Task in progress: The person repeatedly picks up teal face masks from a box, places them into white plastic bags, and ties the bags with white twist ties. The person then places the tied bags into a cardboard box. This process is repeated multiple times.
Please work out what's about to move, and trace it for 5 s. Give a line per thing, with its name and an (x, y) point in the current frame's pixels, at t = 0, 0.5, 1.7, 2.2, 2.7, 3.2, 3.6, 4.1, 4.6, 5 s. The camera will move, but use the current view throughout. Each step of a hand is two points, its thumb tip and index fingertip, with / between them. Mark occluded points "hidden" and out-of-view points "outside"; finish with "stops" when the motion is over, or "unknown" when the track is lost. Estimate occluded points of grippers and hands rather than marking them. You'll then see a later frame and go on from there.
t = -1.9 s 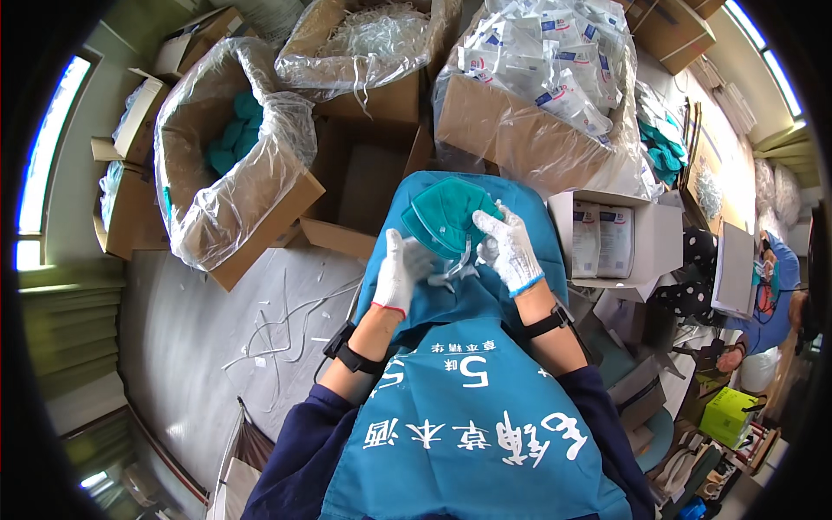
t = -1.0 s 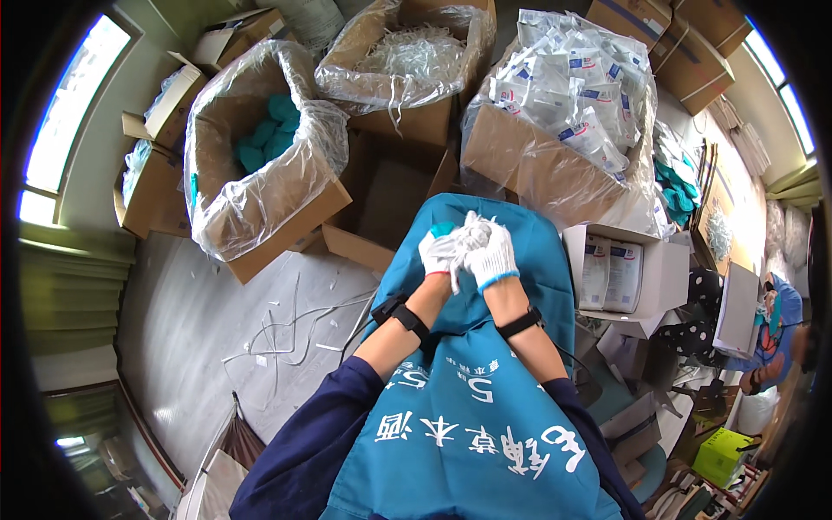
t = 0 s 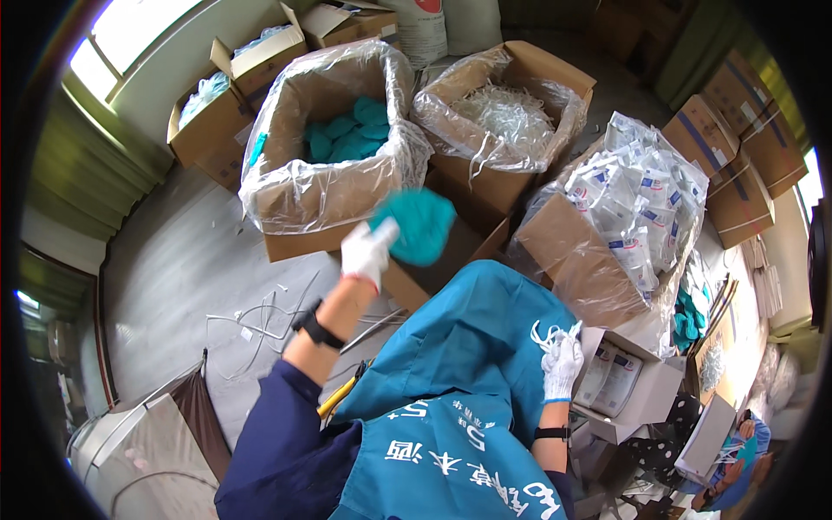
first bundle of white ear straps: (551, 338) (558, 358) (532, 351) (504, 458) (579, 414) (566, 383) (568, 382) (569, 364) (509, 449) (420, 264)
left hand: (390, 225)/(387, 229) (478, 302)/(494, 283) (519, 372)/(513, 370) (466, 445)/(456, 432) (433, 211)/(434, 228) (557, 359)/(551, 389) (548, 377)/(541, 400) (532, 402)/(525, 402) (493, 452)/(477, 437) (421, 271)/(426, 276)
right hand: (567, 337)/(563, 330) (586, 338)/(578, 335) (539, 354)/(534, 362) (494, 478)/(500, 478) (625, 387)/(612, 380) (624, 333)/(618, 367) (626, 335)/(616, 372) (573, 358)/(563, 366) (499, 468)/(503, 470) (563, 429)/(556, 455)

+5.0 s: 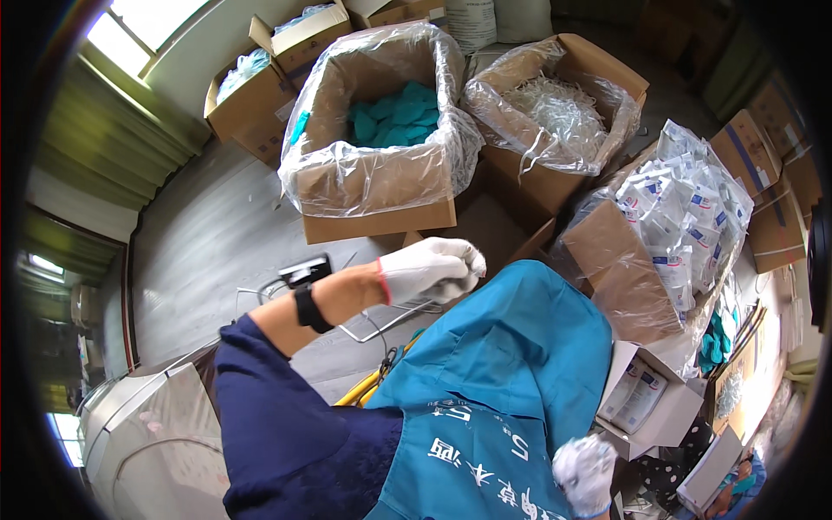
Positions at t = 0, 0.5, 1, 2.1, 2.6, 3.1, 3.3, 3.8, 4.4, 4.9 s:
first bundle of white ear straps: (471, 265) (470, 228) hidden (573, 91) hidden hidden hidden hidden hidden hidden
single teal mask: (299, 127) (299, 127) (299, 127) (299, 127) (299, 127) (302, 121) (296, 125) (309, 86) hidden hidden
white printed mask packet: (621, 389) (621, 389) (621, 389) (621, 389) (621, 389) (621, 389) (621, 389) (621, 389) (621, 389) (609, 375)
left hand: (471, 273)/(476, 279) (464, 206)/(471, 216) (532, 264)/(529, 251) (579, 130)/(562, 127) (392, 134)/(388, 123) (324, 138)/(309, 125) (324, 142)/(305, 132) (338, 149)/(335, 134) (430, 227)/(438, 218) (446, 296)/(451, 289)
right hand: (586, 449)/(574, 472) (587, 424)/(557, 450) (609, 349)/(590, 347) (576, 379)/(571, 376) (582, 374)/(578, 371) (583, 369)/(580, 368) (582, 369)/(578, 369) (574, 363)/(574, 365) (586, 375)/(586, 371) (617, 377)/(622, 380)

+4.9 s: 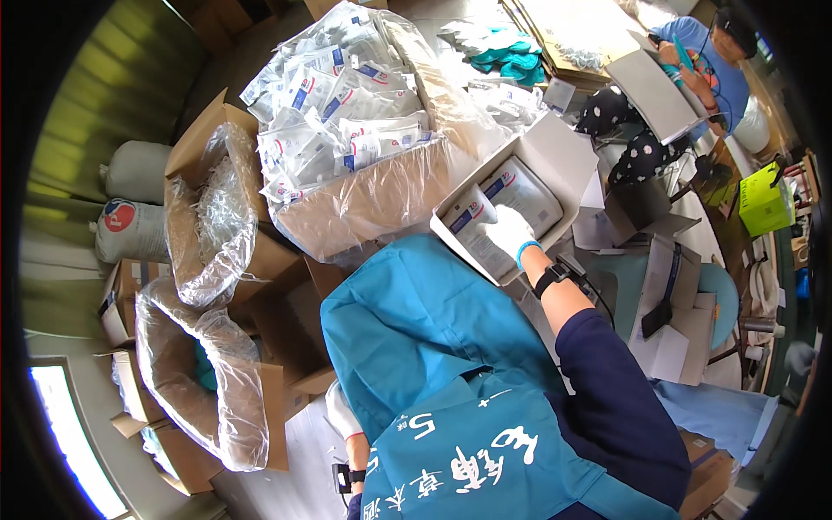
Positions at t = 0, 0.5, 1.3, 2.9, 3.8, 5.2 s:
white printed mask packet: (481, 234) (478, 248) (389, 362) (431, 363) (400, 363) (416, 365)
white printed mask packet: (524, 198) (524, 198) (518, 191) (425, 355) (398, 360) (412, 363)
left hand: (343, 391)/(341, 382) (355, 359)/(344, 339) (368, 364)/(349, 342) (416, 343)/(400, 332) (456, 378)/(446, 377) (402, 367)/(401, 368)
right hand: (485, 227)/(495, 216) (514, 227)/(505, 231) (504, 220)/(519, 197) (432, 311)/(437, 311) (408, 325)/(424, 323) (380, 311)/(391, 311)

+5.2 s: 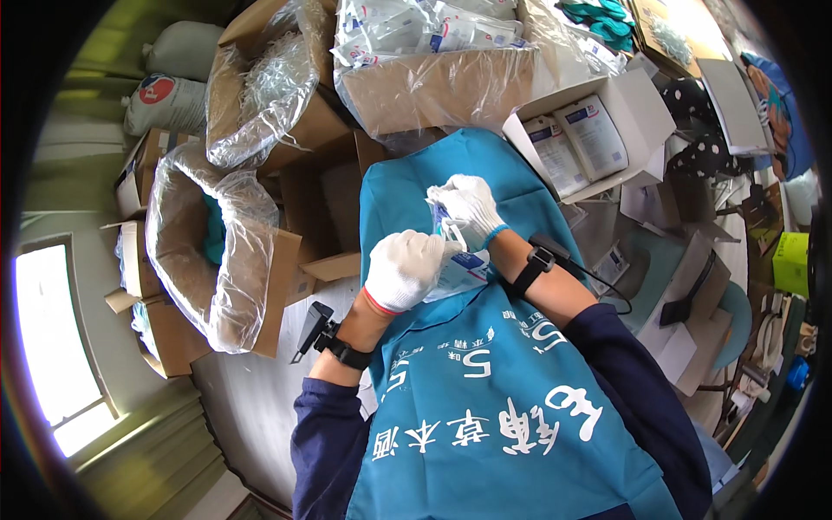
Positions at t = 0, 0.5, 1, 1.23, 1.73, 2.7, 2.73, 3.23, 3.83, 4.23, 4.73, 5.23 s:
white printed mask packet: (455, 257) (443, 230) (437, 189) (446, 177) (458, 193) outside stops
white printed mask packet: (455, 250) (440, 216) (416, 179) (418, 168) (429, 179) hidden hidden hidden hidden hidden hidden hidden
second stack of teal masks: hidden (417, 212) (423, 221) (424, 224) (398, 219) (376, 237) (380, 235) (369, 224) (412, 198) (380, 177) (381, 173) (426, 223)
second bundle of white ear straps: hidden hidden hidden hidden hidden hidden hidden hidden (412, 249) (424, 236) (446, 248) (438, 293)
left hand: (446, 248)/(446, 248) (387, 237)/(385, 241) (357, 234)/(391, 237) (426, 252)/(395, 206) (368, 226)/(359, 212) (348, 236)/(357, 238) (352, 234)/(360, 236) (358, 246)/(336, 215) (384, 211)/(389, 200) (367, 193)/(372, 178) (398, 169)/(403, 165) (399, 231)/(431, 208)
right hand: (431, 192)/(440, 197) (475, 175)/(439, 189) (463, 240)/(457, 212) (470, 229)/(468, 210) (489, 223)/(496, 218) (427, 62)/(417, 74) (419, 93)/(407, 109) (498, 130)/(494, 117) (423, 169)/(421, 157) (420, 201)/(416, 199) (431, 144)/(421, 152) (477, 43)/(461, 53)

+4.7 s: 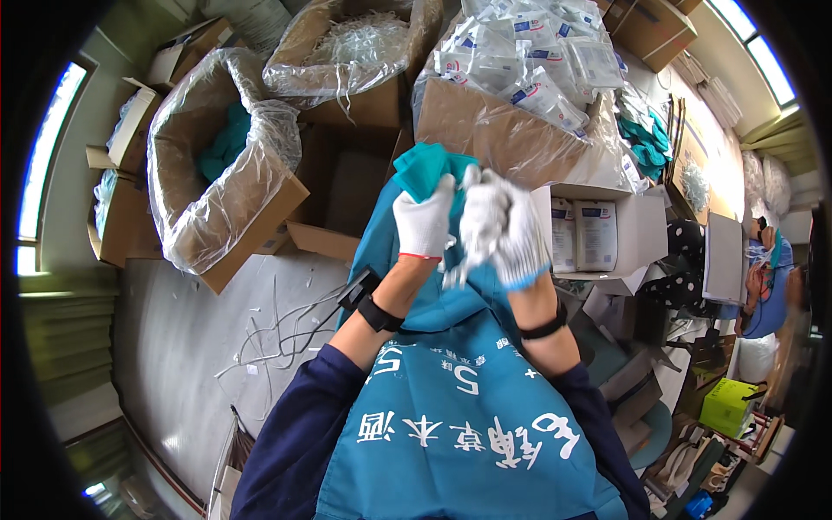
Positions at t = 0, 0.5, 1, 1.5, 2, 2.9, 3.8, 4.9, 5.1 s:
second stack of teal masks: (432, 174) (459, 233) (454, 193) (413, 186) (463, 238) (361, 201) (423, 227) (297, 236) (223, 174)
second bundle of white ear straps: (456, 263) (441, 296) (450, 246) (441, 216) (470, 209) (401, 231) (446, 191) (453, 202) (480, 194)
left hand: (448, 179)/(452, 177) (440, 227)/(464, 223) (400, 198)/(417, 199) (400, 166)/(405, 168) (466, 249)/(465, 252) (365, 190)/(367, 176) (432, 236)/(436, 235) (288, 237)/(287, 230) (221, 191)/(225, 192)
right hand: (489, 173)/(483, 175) (553, 116)/(536, 116) (479, 199)/(477, 195) (470, 199)/(467, 226) (482, 194)/(483, 201) (467, 194)/(471, 188) (440, 182)/(430, 197) (462, 179)/(452, 187) (491, 168)/(477, 180)

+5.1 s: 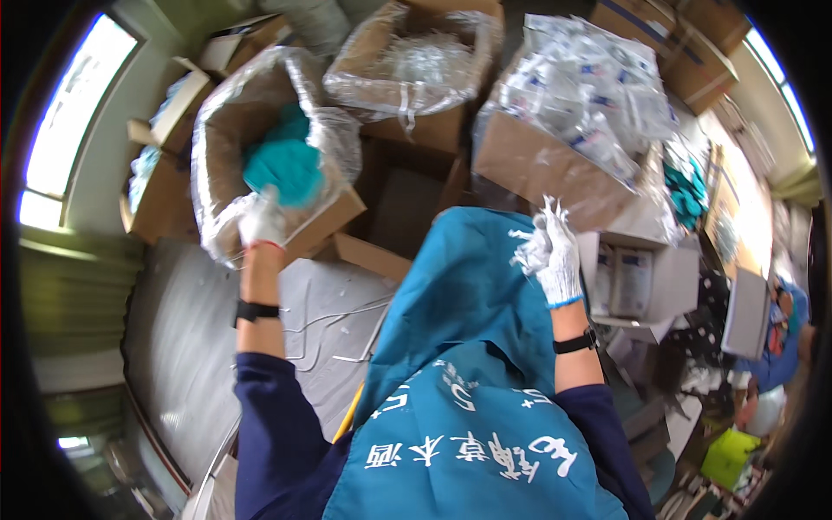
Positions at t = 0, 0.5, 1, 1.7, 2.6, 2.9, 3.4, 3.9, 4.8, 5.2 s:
second bundle of white ear straps: (539, 237) (560, 251) (568, 253) (567, 256) (512, 392) (546, 393) (598, 271) (583, 286) (585, 291) (586, 294)
left hand: (279, 188)/(282, 190) (522, 278)/(535, 224) (513, 242)/(517, 242) (532, 258)/(540, 272) (492, 399)/(486, 394) (413, 306)/(403, 309) (540, 246)/(553, 261) (561, 276)/(572, 283) (562, 290)/(564, 299) (564, 301)/(560, 307)
right hand: (553, 213)/(538, 222) (582, 220)/(569, 222) (592, 226)/(579, 222) (605, 221)/(590, 216) (510, 407)/(524, 416) (535, 400)/(546, 412) (644, 220)/(646, 253) (628, 226)/(632, 261) (630, 236)/(624, 257) (634, 239)/(626, 260)

